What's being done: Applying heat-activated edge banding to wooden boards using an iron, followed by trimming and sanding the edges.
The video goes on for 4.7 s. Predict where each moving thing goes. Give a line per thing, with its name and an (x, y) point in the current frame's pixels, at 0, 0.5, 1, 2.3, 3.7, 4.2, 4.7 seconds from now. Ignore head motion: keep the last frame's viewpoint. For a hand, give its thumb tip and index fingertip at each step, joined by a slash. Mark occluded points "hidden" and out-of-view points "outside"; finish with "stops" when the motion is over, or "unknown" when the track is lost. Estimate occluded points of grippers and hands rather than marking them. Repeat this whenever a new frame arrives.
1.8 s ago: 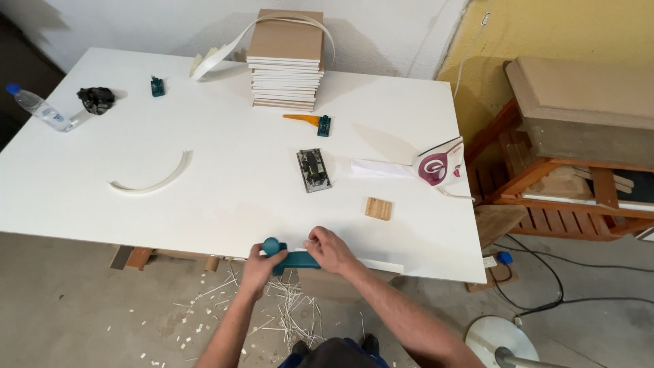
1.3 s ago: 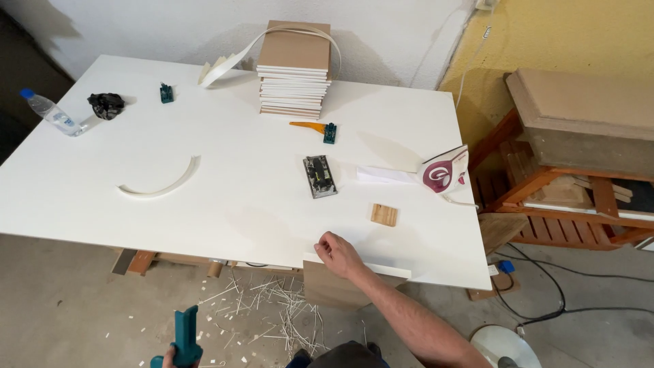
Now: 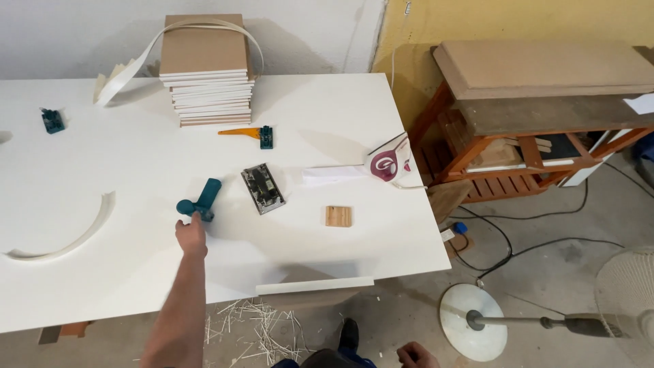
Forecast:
long MDF board: (315, 293) (307, 303) (231, 317) (307, 283) (284, 265) stops
small teal edge trimmer: (267, 137) (267, 137) (267, 137) (267, 137) (267, 137) (264, 140) (313, 163)
left hand: (195, 215)/(183, 223) (287, 307)/(280, 296) (155, 330)/(158, 313) (340, 228)/(317, 237) (311, 228)/(302, 220) (270, 155)/(263, 147) (299, 171)/(304, 174)

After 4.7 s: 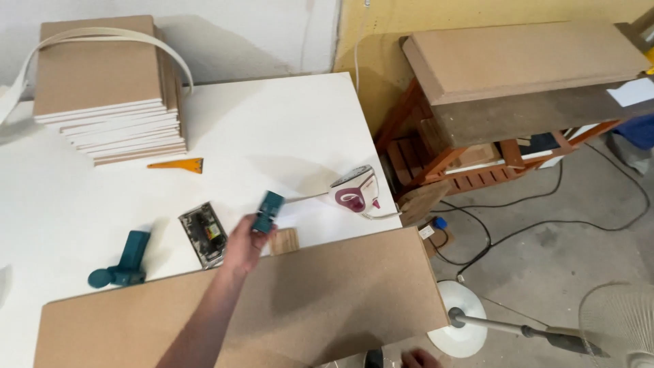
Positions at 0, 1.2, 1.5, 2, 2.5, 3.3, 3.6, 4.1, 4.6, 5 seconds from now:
small teal edge trimmer: (268, 212) (475, 321) (465, 328) (447, 292) (421, 215) (456, 271) (463, 329) (443, 294) (436, 209) (453, 267)
left hand: (254, 216)/(260, 218) (395, 262)/(380, 243) (396, 259)/(378, 240) (395, 261)/(378, 242) (395, 262)/(382, 242) (391, 262)/(376, 244) (396, 260)/(378, 241) (398, 262)/(381, 243) (393, 263)/(380, 244) (396, 265)/(393, 257)
right hand: (401, 352)/(402, 362) (466, 312)/(463, 305) (457, 320)/(453, 310) (442, 281)/(439, 274) (417, 208)/(418, 204) (456, 254)/(446, 255) (462, 319)/(455, 311) (444, 284)/(439, 278) (440, 203)/(438, 202) (463, 265)/(459, 253)

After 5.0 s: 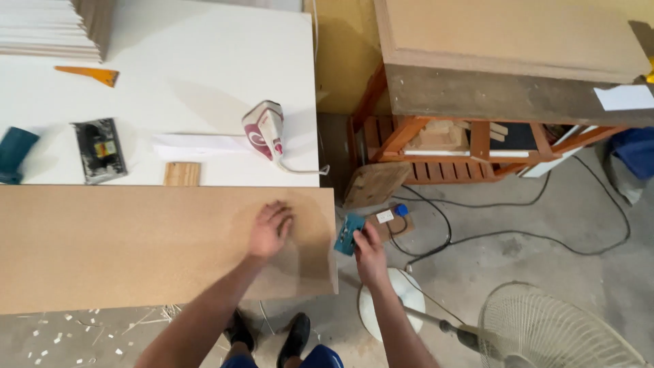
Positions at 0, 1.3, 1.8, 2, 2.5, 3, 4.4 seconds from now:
small teal edge trimmer: (349, 234) (144, 152) (141, 159) stops
black hand sanding block: (100, 150) (100, 150) (146, 159) (243, 205) (359, 312) (342, 230) (339, 231)
left hand: (290, 220)/(292, 212) (91, 340)/(96, 336) (175, 256)/(173, 256) (233, 242)/(235, 224) (302, 234)/(283, 203) stops
right hand: (354, 231)/(358, 220) (111, 161)/(120, 150) (148, 148)/(141, 152) (252, 191)/(246, 193) (368, 297)/(367, 296) (348, 221)/(351, 230) (342, 225)/(346, 230)

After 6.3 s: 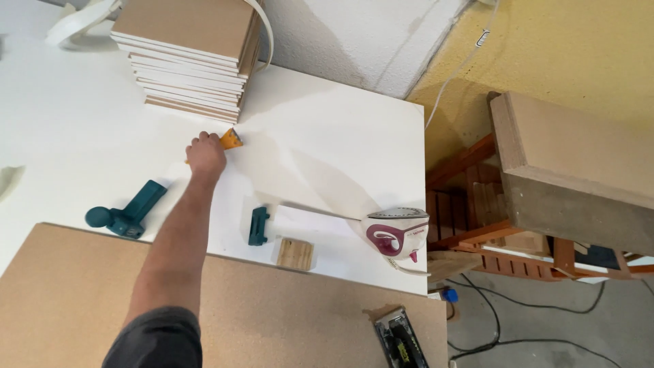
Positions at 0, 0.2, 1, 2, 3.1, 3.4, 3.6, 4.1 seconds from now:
orange scraper: (225, 142) (271, 214) outside outside outside outside outside (464, 350)
left hand: (217, 148)/(213, 144) (283, 218)/(271, 216) (392, 361)/(368, 330) (403, 367)/(377, 331) (398, 362)/(374, 329) (395, 362)/(376, 331) (394, 360)/(370, 334) (394, 359)/(371, 335)

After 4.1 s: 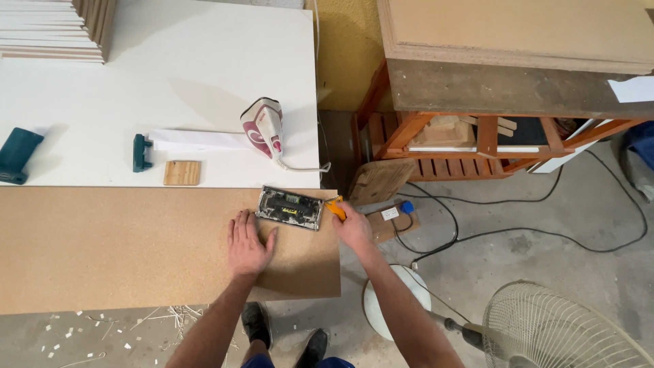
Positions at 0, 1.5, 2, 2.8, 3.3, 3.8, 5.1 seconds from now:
black hand sanding block: (290, 208) (290, 208) (290, 208) (343, 250) (342, 299) (338, 293) (332, 289)
orange scraper: (337, 210) (286, 312) (234, 161) (229, 164) stops
left hand: (278, 230)/(253, 213) outside/(202, 367) unknown
right hand: (333, 217)/(335, 206) (292, 323)/(290, 307) (243, 174)/(244, 163) (357, 228)/(341, 224) (344, 288)/(350, 291) (335, 279)/(342, 282) (330, 275)/(336, 274)

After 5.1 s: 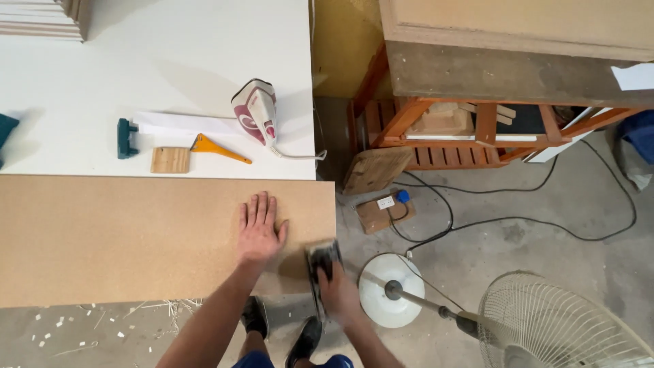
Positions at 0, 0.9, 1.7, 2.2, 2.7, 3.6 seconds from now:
black hand sanding block: (325, 276) (342, 245) (333, 236) (331, 215) (333, 197) (343, 202)
right hand: (323, 262)/(329, 260) (347, 225)/(344, 238) (331, 218)/(336, 225) (331, 204)/(337, 211) (334, 186)/(339, 192) (348, 195)/(346, 202)

